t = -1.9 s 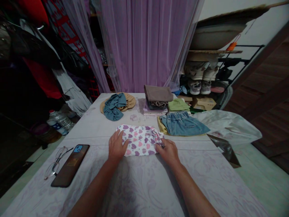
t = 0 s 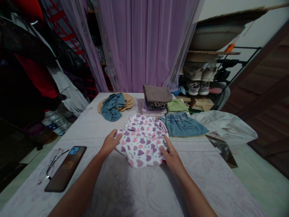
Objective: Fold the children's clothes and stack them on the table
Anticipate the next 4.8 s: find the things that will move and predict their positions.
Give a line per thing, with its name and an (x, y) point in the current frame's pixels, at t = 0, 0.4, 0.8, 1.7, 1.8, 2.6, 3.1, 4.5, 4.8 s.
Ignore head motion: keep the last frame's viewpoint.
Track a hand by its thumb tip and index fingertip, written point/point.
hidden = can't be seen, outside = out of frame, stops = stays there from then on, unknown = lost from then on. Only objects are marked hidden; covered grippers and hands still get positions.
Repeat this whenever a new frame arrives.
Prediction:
white children's garment with pink and purple hearts: (142, 140) (135, 151) (135, 151) (131, 143) (130, 143) (135, 141) (134, 130) (130, 108) (133, 137)
left hand: (122, 134)/(120, 137) (115, 136)/(112, 136) (127, 127)/(124, 126) (114, 153)/(114, 154) (114, 165)/(114, 157) (111, 157)/(109, 160) (119, 117)/(118, 118) (107, 104)/(108, 102) (109, 144)/(112, 142)

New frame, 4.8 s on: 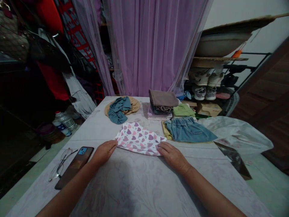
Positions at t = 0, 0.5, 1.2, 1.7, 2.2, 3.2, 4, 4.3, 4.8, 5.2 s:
white children's garment with pink and purple hearts: (139, 140) (140, 144) (136, 144) (136, 146) (136, 145) (137, 147) (136, 148) (136, 148) stops
left hand: (115, 146)/(118, 145) (135, 137)/(136, 133) (122, 130)/(123, 128) (123, 130)/(124, 130) (122, 131)/(125, 131) (126, 132)/(126, 129) (125, 132)/(125, 129) (127, 131)/(127, 129) (126, 133)/(128, 127) (127, 133)/(128, 126)
right hand: (162, 151)/(156, 150) (146, 142)/(143, 139) (145, 133)/(144, 135) (140, 130)/(135, 128) (138, 131)/(134, 129) (139, 126)/(138, 127) (138, 131)/(135, 132) (137, 130)/(135, 133) (135, 126)/(132, 125) (134, 124)/(133, 128)

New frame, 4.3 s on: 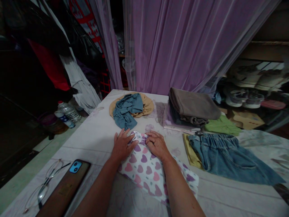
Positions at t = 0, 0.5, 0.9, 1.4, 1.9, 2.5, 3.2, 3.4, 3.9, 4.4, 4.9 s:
left hand: (135, 141)/(135, 137) (134, 144)/(137, 135) (135, 144)/(137, 134) (135, 142)/(138, 133) (136, 141)/(138, 133) (136, 140)/(141, 137) (138, 142)/(140, 139) (139, 143)/(140, 142) (140, 139)/(142, 139) (140, 141)/(143, 140) (139, 139)/(136, 148)
right hand: (148, 142)/(145, 144) (147, 137)/(143, 135) (147, 136)/(144, 139) (146, 137)/(143, 129) (143, 137)/(139, 136) (143, 136)/(139, 134) (143, 135)/(141, 136) (143, 135)/(141, 137) (143, 135)/(140, 137) (149, 131)/(146, 133) (146, 133)/(143, 134)

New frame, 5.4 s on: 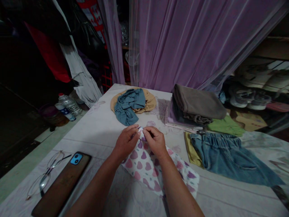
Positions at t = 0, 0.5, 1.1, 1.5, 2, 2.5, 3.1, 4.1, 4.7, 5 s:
white children's garment with pink and purple hearts: (147, 164) (147, 165) (153, 160) (153, 158) (154, 157) (150, 163) (150, 164) (153, 166) (146, 161) (142, 160)
left hand: (139, 133)/(141, 136) (140, 133)/(142, 135) (136, 149)/(134, 150) (135, 144)/(128, 150) (129, 143)/(133, 135) (144, 140)/(142, 128) (145, 138)/(144, 135) (142, 135)/(144, 132) (132, 129)/(133, 130) (124, 130)/(126, 132)
right hand: (145, 131)/(142, 133) (142, 133)/(142, 133) (157, 125)/(156, 127) (164, 127)/(164, 127) (166, 125)/(167, 125) (146, 131)/(146, 132) (144, 134)/(145, 135) (145, 143)/(143, 140) (150, 132)/(149, 133) (147, 134)/(145, 129)

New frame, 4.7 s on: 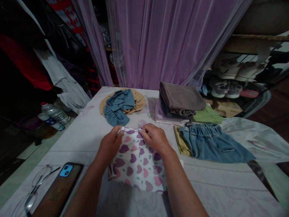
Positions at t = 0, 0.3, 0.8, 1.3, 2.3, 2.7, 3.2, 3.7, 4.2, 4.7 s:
white children's garment with pink and purple hearts: (139, 160) (136, 160) (137, 158) (135, 158) (136, 157) (136, 157) (141, 162) (141, 161) (149, 173) (149, 173)
left hand: (121, 131)/(123, 131) (116, 133)/(118, 135) (118, 135)/(116, 130) (107, 165)/(108, 140) (122, 161)/(123, 148) (133, 148)/(131, 136) (120, 143)/(121, 134) (114, 151)/(111, 151) (136, 154)/(136, 142) (138, 149)/(136, 139)
right hand: (140, 131)/(140, 133) (138, 133)/(135, 129) (141, 159)/(140, 146) (140, 158)/(140, 145) (140, 157)/(140, 145) (139, 157)/(140, 144) (165, 157)/(164, 145) (170, 154)/(171, 151) (148, 157)/(147, 144) (148, 174)/(149, 156)

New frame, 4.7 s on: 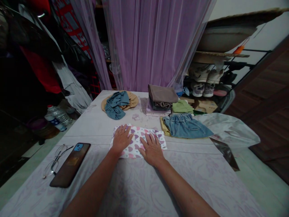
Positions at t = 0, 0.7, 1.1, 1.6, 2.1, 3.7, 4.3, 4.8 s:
white children's garment with pink and purple hearts: (137, 142) (137, 142) (137, 142) (137, 142) (137, 142) (155, 140) (154, 140) (159, 135)
left hand: (132, 134)/(131, 127) (132, 156)/(132, 139) (130, 148)/(132, 139) (137, 143)/(136, 134) (128, 135)/(127, 127) (149, 134)/(150, 132) (148, 137)/(143, 139) (151, 131)/(150, 132)
right hand: (139, 148)/(140, 138) (142, 150)/(143, 139) (132, 147)/(131, 137) (144, 148)/(144, 138) unknown

